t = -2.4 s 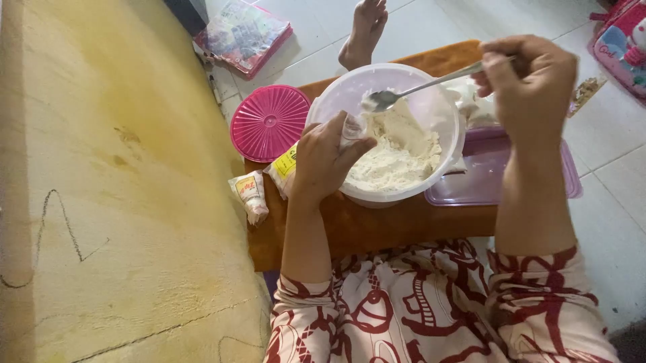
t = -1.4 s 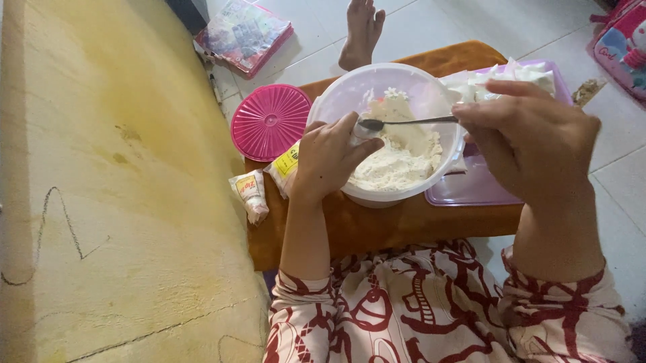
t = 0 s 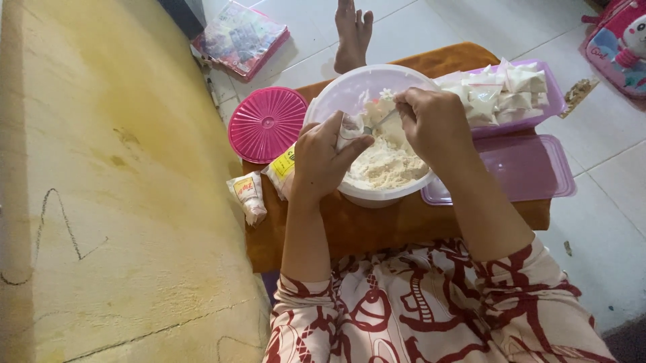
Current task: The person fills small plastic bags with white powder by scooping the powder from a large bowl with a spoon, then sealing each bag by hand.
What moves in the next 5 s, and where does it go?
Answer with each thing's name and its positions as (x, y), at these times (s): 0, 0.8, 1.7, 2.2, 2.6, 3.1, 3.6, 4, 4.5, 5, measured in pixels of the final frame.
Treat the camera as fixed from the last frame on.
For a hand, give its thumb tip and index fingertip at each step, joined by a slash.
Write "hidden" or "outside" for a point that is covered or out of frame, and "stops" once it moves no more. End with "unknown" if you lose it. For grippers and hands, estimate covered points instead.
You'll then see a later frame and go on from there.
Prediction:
long metal spoon: (385, 118) (385, 124) (386, 126) (385, 126) (385, 125) (385, 124) (383, 123) (383, 122) (399, 107) (454, 84)
left hand: (370, 138)/(347, 121) (371, 141)/(345, 129) (371, 140)/(344, 140) (372, 141)/(344, 140) (372, 142)/(344, 137) (372, 142)/(345, 139) (372, 140)/(343, 140) (372, 142)/(345, 135) (372, 143)/(347, 138) (376, 145)/(349, 139)
right hand: (399, 107)/(396, 103) (400, 111)/(395, 108) (398, 112)/(395, 109) (402, 108)/(398, 109) (403, 105)/(400, 108) (407, 98)/(403, 101) (411, 98)/(405, 96) (412, 97)/(405, 94) (433, 87)/(429, 78) (512, 57)/(508, 54)

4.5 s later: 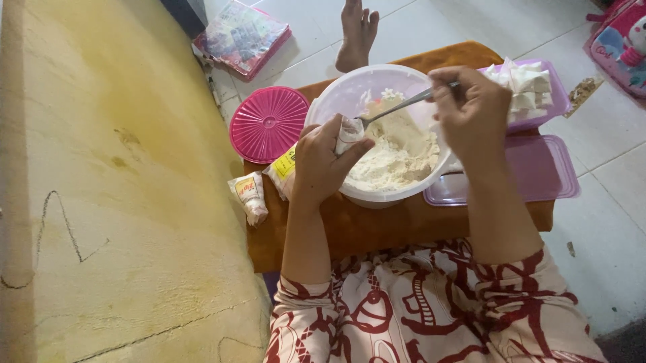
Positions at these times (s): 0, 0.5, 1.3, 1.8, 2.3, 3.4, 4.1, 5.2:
long metal spoon: (402, 104) (458, 81) (408, 124) (444, 90) (386, 108) (388, 115) stops
left hand: (374, 141)/(348, 136) (378, 143)/(351, 136) (380, 146)/(352, 133) (371, 136)/(356, 118) (365, 136)/(351, 116) (370, 139)/(349, 118) (371, 139)/(350, 123) (370, 139)/(351, 131)
right hand: (436, 84)/(433, 75) (518, 53)/(513, 50) (448, 112)/(449, 121) (515, 80)/(514, 92) (406, 94)/(400, 88) (406, 103)/(403, 95) (406, 104)/(401, 100) (405, 106)/(400, 100)

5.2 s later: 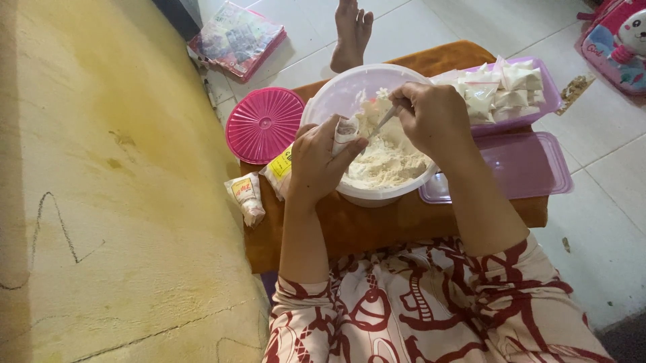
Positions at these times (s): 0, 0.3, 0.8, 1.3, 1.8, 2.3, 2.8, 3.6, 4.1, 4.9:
long metal spoon: (383, 121) (383, 119) (379, 119) (387, 98) (442, 82) (446, 86) (443, 91) (417, 94) (381, 118) (380, 128)
left hand: (366, 140)/(346, 132) (365, 140)/(345, 128) (366, 142)/(342, 119) (366, 139)/(340, 120) (369, 143)/(342, 126) (369, 144)/(340, 120) (373, 145)/(348, 135) (362, 134)/(349, 117) (357, 138)/(344, 122) (358, 140)/(339, 121)
right hand: (400, 106)/(395, 101) (402, 100)/(396, 99) (407, 91)/(401, 90) (427, 72)/(422, 67) (494, 65)/(491, 56) (495, 68)/(492, 61) (510, 63)/(507, 61) (461, 83)/(455, 74) (399, 103)/(395, 98) (397, 110)/(394, 106)

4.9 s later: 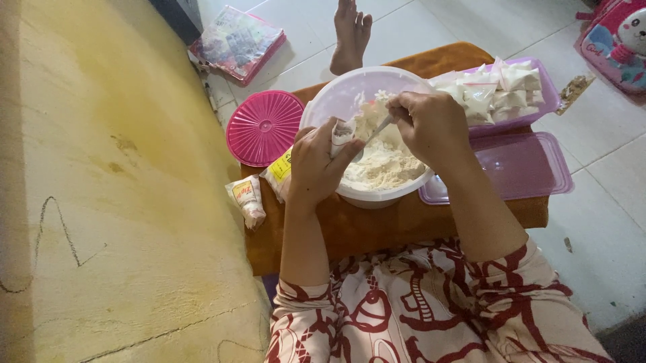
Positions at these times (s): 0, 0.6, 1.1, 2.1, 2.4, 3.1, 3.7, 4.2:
long metal spoon: (378, 129) (378, 129) (380, 125) (378, 122) (378, 122) (435, 88) (418, 108) (419, 110)
small clear plastic bag: (341, 136) (341, 137) (341, 136) (341, 137) (340, 137) (349, 141) (354, 140) (347, 138)
left hand: (357, 141)/(338, 122) (359, 140)/(338, 122) (361, 143)/(338, 124) (361, 143)/(338, 125) (360, 141)/(337, 124) (368, 148)/(345, 128) (372, 153)/(346, 129) (366, 146)/(346, 127)
right hand: (396, 111)/(393, 107) (398, 111)/(392, 105) (400, 103)/(396, 101) (408, 95)/(404, 95) (413, 94)/(405, 91) (497, 63)/(491, 57) (471, 73)/(471, 69) (485, 106)/(480, 127)

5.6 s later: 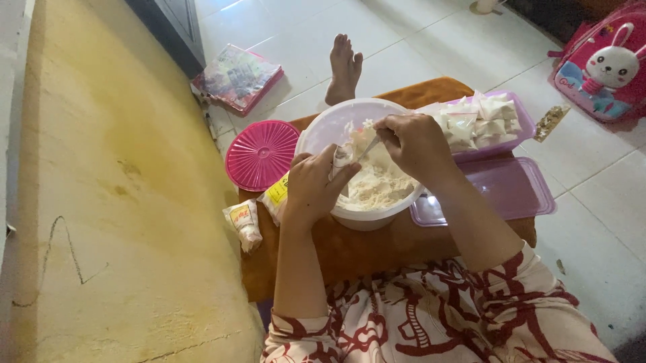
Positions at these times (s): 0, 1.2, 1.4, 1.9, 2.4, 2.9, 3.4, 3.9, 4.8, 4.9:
right hand: (382, 134)/(379, 128) (381, 138)/(377, 132) (381, 139)/(377, 132) (382, 137)/(378, 132) (384, 137)/(380, 132) (402, 118)/(393, 114) stops

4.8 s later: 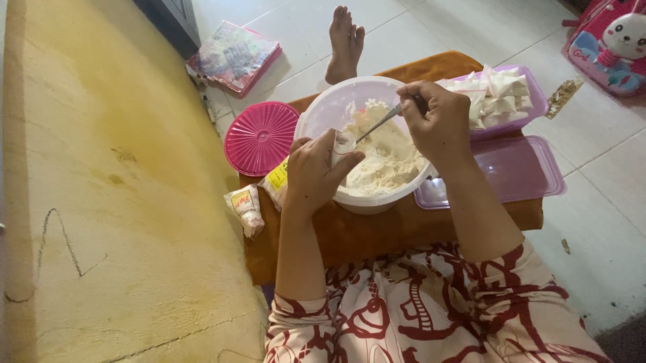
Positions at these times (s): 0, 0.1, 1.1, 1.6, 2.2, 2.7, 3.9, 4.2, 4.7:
long metal spoon: (380, 123) (380, 124) (380, 123) (380, 123) (380, 122) (380, 123) (428, 99) (393, 128) (403, 109)
left hand: (365, 155)/(336, 156) (365, 155)/(336, 156) (365, 154)/(337, 156) (364, 154)/(338, 157) (364, 154)/(337, 155) (364, 154)/(337, 157) (366, 159)/(341, 148) (366, 158)/(340, 149) (355, 147)/(342, 133)
right hand: (409, 99)/(400, 96) (409, 99)/(400, 97) (410, 100)/(400, 96) (411, 98)/(402, 94) (410, 99)/(400, 94) (410, 99)/(401, 95) (489, 66)/(485, 61) (436, 111)/(442, 113) (431, 96)/(430, 88)

